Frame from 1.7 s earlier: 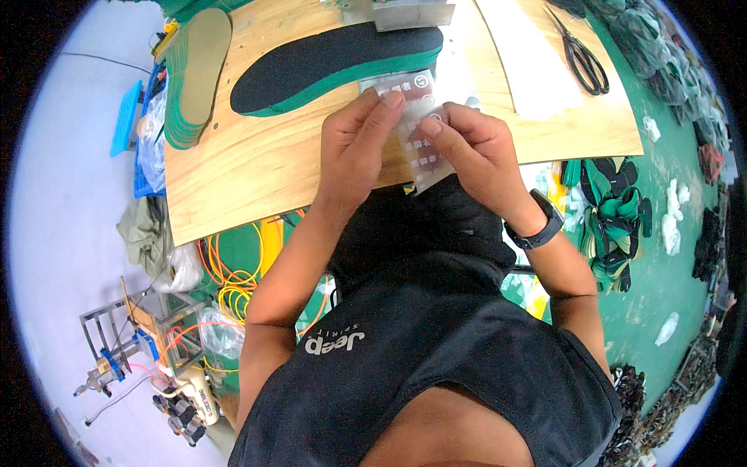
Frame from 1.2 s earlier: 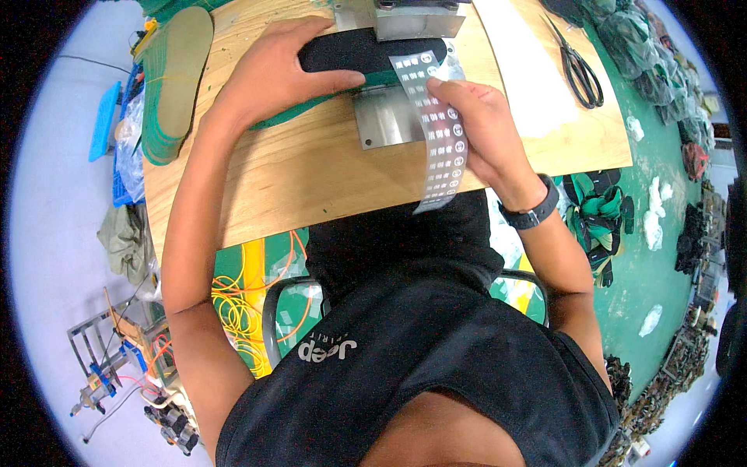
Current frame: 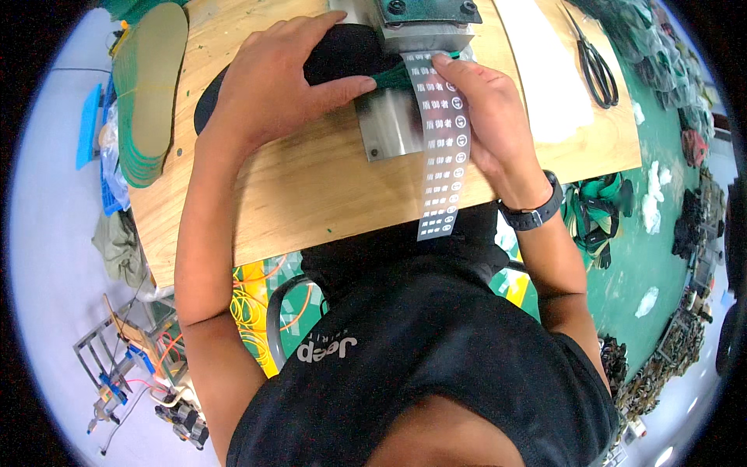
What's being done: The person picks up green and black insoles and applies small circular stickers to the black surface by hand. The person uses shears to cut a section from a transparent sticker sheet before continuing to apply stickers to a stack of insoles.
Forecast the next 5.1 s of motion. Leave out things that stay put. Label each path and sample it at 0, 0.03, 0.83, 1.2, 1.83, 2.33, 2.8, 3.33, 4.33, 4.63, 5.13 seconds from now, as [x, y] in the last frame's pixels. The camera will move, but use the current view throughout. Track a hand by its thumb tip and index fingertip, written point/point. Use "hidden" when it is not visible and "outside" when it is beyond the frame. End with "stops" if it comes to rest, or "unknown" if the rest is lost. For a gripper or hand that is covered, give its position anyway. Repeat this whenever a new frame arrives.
transparent sticker strip: [445, 140] [445, 138] [460, 131] [449, 132] [444, 141] [475, 137] [443, 134] [436, 141] [436, 128] stops
left hand: [356, 79]/[343, 18] [357, 79]/[345, 17] [275, 49]/[278, 54] [289, 49]/[286, 50] [359, 70]/[347, 8] [312, 46]/[306, 9] [281, 34]/[284, 26] [329, 52]/[312, 33] [268, 31]/[269, 23] [277, 38]/[278, 34] [362, 86]/[343, 19]
right hand: [442, 60]/[431, 80] [443, 59]/[431, 79] [477, 71]/[461, 80] [453, 73]/[445, 91] [450, 65]/[440, 87] [520, 70]/[506, 78] [450, 69]/[442, 90] [439, 62]/[431, 88] [446, 69]/[437, 93] [438, 68]/[434, 89] [451, 65]/[442, 86]

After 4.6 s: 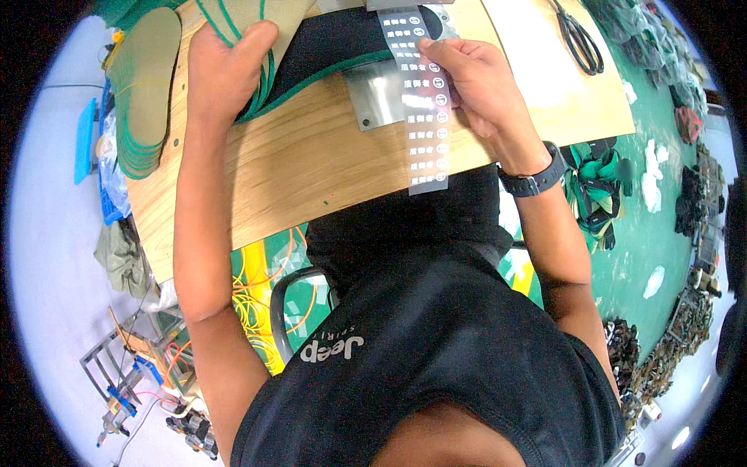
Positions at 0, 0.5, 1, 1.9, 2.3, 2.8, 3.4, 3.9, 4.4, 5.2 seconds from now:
transparent sticker strip: [425, 99] [429, 101] [468, 90] [421, 99] [428, 91] [434, 83] [431, 95] [426, 90] [413, 80] [407, 87]
stack of green and black insoles: [313, 51] [323, 48] [325, 38] [321, 46] [323, 42] [301, 52] [309, 56] [328, 49] [293, 52] [291, 61]
left hand: [267, 26]/[268, 24] [349, 65]/[328, 7] [336, 49]/[311, 34] [304, 39]/[289, 32] [340, 56]/[320, 20] [270, 27]/[273, 19] [294, 37]/[284, 29] [333, 68]/outside [282, 30]/[278, 23] [280, 27]/[270, 31]
right hand: [422, 44]/[419, 65] [433, 40]/[427, 61] [504, 46]/[487, 51] [426, 43]/[422, 73] [428, 44]/[424, 71] [432, 45]/[427, 63] [422, 52]/[422, 71] [432, 45]/[431, 78] [427, 49]/[432, 76] [413, 62]/[422, 93]

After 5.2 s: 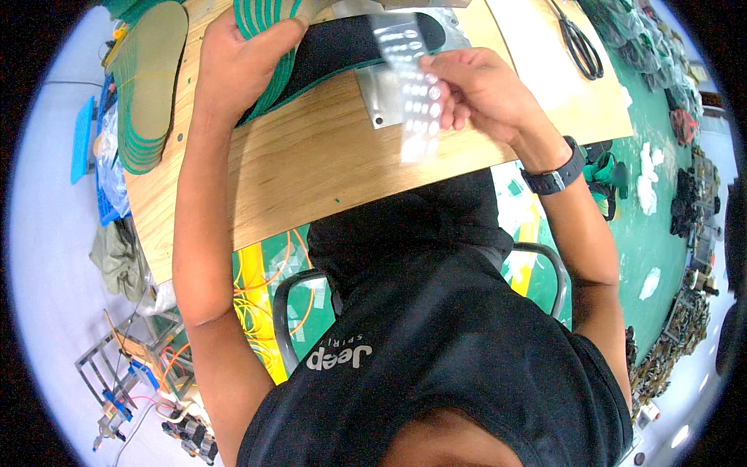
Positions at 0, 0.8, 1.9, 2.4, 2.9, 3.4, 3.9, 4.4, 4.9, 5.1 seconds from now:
transparent sticker strip: [418, 86] [427, 88] [430, 73] [425, 76] [427, 81] [424, 80] [424, 74] [420, 81] [440, 71] [480, 54]
stack of green and black insoles: [303, 56] [310, 57] [284, 63] [288, 63] [309, 49] [327, 44] stops
left hand: [295, 21]/[283, 26] [295, 30]/[277, 36] [269, 33]/[265, 29] [268, 34]/[262, 28] [297, 54]/[278, 34] [348, 75]/outside [346, 69]/outside [336, 75]/[312, 6] [333, 75]/[307, 6] [333, 67]/[308, 9]
right hand: [424, 62]/[431, 92] [430, 50]/[442, 80] [433, 52]/[438, 81] [426, 55]/[442, 88] [430, 57]/[443, 89] [437, 50]/[443, 85] [434, 57]/[439, 82] [429, 63]/[440, 91] [450, 57]/[454, 88] [494, 52]/[486, 75]

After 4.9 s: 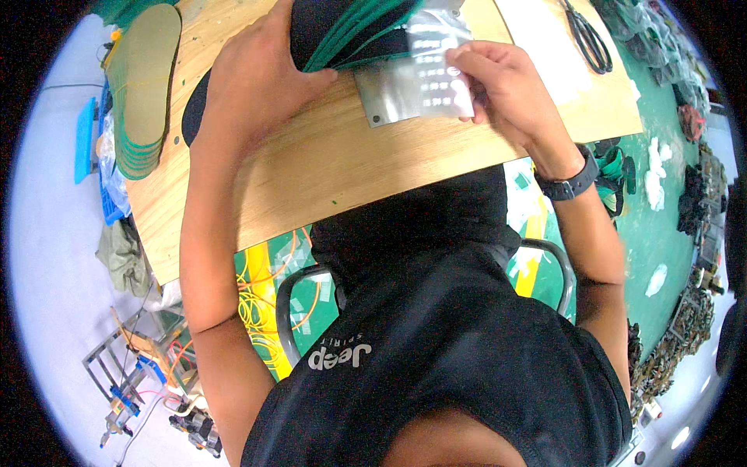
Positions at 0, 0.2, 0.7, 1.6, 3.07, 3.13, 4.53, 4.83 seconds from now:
transparent sticker strip: [441, 65] [483, 47] [421, 60] [418, 62] [434, 56] [443, 51] [411, 52] [411, 51]
stack of green and black insoles: [320, 41] [320, 36] [268, 59] [268, 63] [245, 64] [243, 66] [264, 59] [266, 57]
left hand: [328, 72]/[299, 1] [328, 64]/[300, 4] [251, 45]/[240, 43] [258, 48]/[245, 43] [232, 57]/[220, 44] [230, 57]/[217, 46] [250, 57]/[235, 49] [254, 60]/[239, 46]
right hand: [452, 50]/[456, 83] [498, 45]/[490, 69] [430, 49]/[443, 79] [426, 51]/[446, 84] [445, 34]/[440, 58] [458, 29]/[446, 48] [422, 41]/[436, 75] [422, 41]/[435, 73]

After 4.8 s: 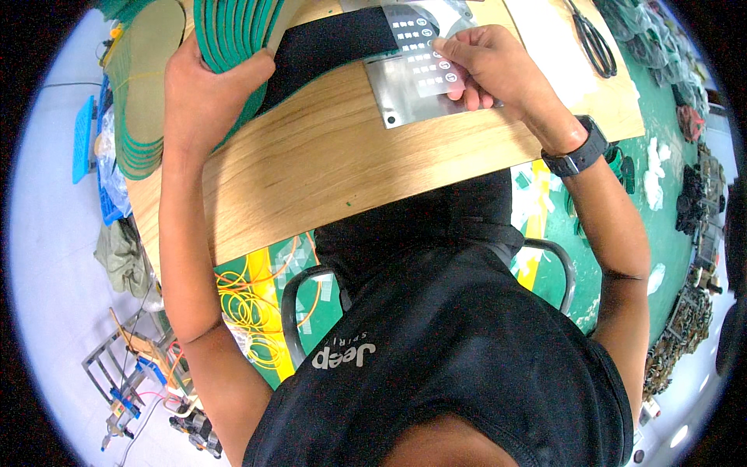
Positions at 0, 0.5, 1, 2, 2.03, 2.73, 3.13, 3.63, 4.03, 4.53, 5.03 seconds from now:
stack of green and black insoles: [278, 53] [287, 44] [284, 47] [288, 40] [288, 40] [269, 71] [296, 93] [294, 128] [493, 32] [594, 27] [608, 47]
stack of green insoles with tan undersides: [145, 88] [145, 88] [145, 88] [145, 88] [145, 88] [145, 88] [145, 88] [145, 88] [145, 88] [145, 79] [118, 95]
left hand: [265, 56]/[249, 41] [276, 55]/[256, 33] [272, 58]/[253, 47] [286, 63]/[265, 32] [285, 65]/[264, 33] [197, 50]/[215, 18] [277, 117]/[226, 63] [243, 193]/[180, 128] [123, 158]/[90, 127] [147, 65]/[124, 72] [116, 116]/[94, 115]
right hand: [435, 42]/[447, 74] [437, 41]/[448, 73] [435, 47]/[450, 76] [441, 54]/[451, 81] [442, 54]/[451, 80] [603, 22]/[594, 29] [429, 146]/[442, 118] [337, 153]/[317, 90] [547, 109]/[582, 58] [592, 28]/[611, 29] [626, 23]/[634, 17]

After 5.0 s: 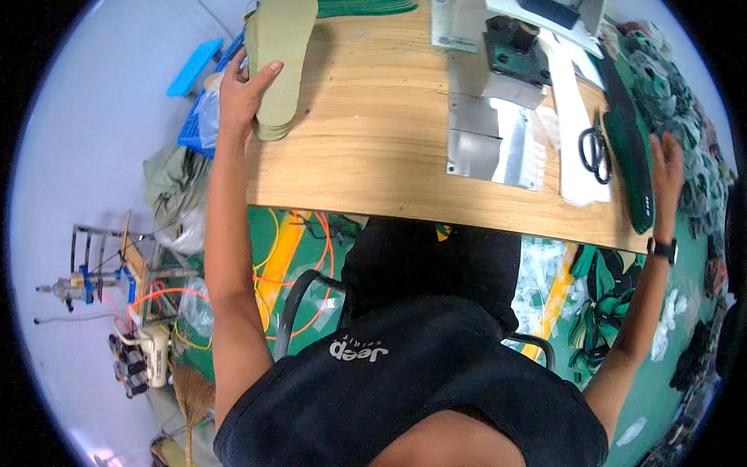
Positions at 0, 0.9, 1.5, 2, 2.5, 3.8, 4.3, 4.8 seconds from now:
stack of green insoles with tan undersides: [280, 56] [357, 127] [412, 195] [401, 158] [402, 159] [403, 178] [407, 186] [405, 184]
yellow rubber band: hidden [387, 278] hidden hidden [513, 146] [516, 152] [521, 162] [526, 172]
left hand: [275, 68]/[252, 55] [344, 174]/[331, 117] [367, 152]/[409, 125] [359, 169]/[349, 109] [346, 173]/[330, 121] [332, 150]/[329, 114] [301, 138]/[328, 117] [334, 206]/[328, 130]
right hand: [648, 140]/[658, 135] [401, 316]/[386, 307] [418, 257]/[406, 162] [430, 184]/[440, 124] [465, 194]/[486, 137] [480, 185]/[488, 159] [515, 164]/[493, 148] [481, 219]/[502, 161]

